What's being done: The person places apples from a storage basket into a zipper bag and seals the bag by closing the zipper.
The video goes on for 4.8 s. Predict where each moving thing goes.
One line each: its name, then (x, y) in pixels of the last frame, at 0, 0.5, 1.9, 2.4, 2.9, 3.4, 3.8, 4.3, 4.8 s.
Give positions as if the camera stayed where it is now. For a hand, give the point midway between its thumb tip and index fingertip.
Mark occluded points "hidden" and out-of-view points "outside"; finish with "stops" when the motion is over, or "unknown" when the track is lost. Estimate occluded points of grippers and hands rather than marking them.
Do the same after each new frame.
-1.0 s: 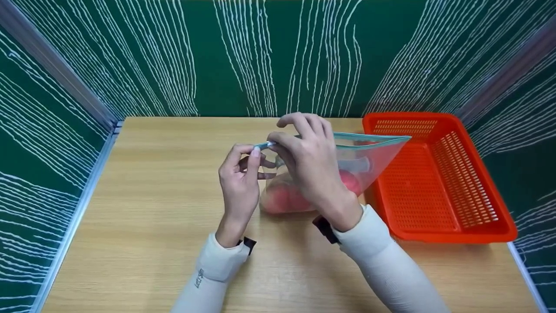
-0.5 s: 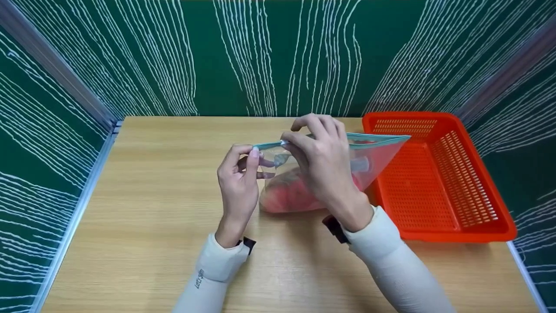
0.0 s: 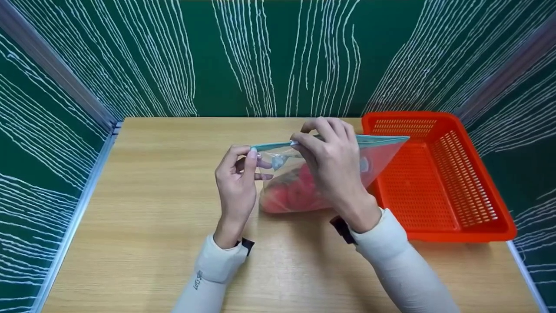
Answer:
clear zipper bag of red apples: (319, 176) (318, 176) (318, 179) (320, 178) (320, 178) (319, 177) (319, 178) (316, 186) (318, 201)
left hand: (269, 152) (268, 154) (270, 154) (270, 154) (270, 153) (269, 153) (268, 154) (265, 159) (270, 178)
right hand: (303, 138) (313, 141) (347, 143) (364, 141) (380, 139) (394, 138) (405, 141) (402, 160) (402, 190)

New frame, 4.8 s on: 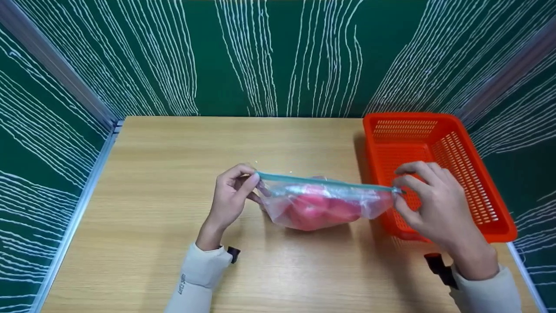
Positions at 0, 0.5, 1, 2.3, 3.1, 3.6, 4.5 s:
clear zipper bag of red apples: (320, 201) (316, 213) (320, 250) (312, 256) (298, 230) (298, 207) (297, 192)
left hand: (271, 177) (267, 206) (269, 228) (273, 196) (266, 164) (265, 146) (266, 134)
right hand: (404, 190) (398, 228) (383, 232) (354, 197) (353, 170) (351, 151) (347, 142)

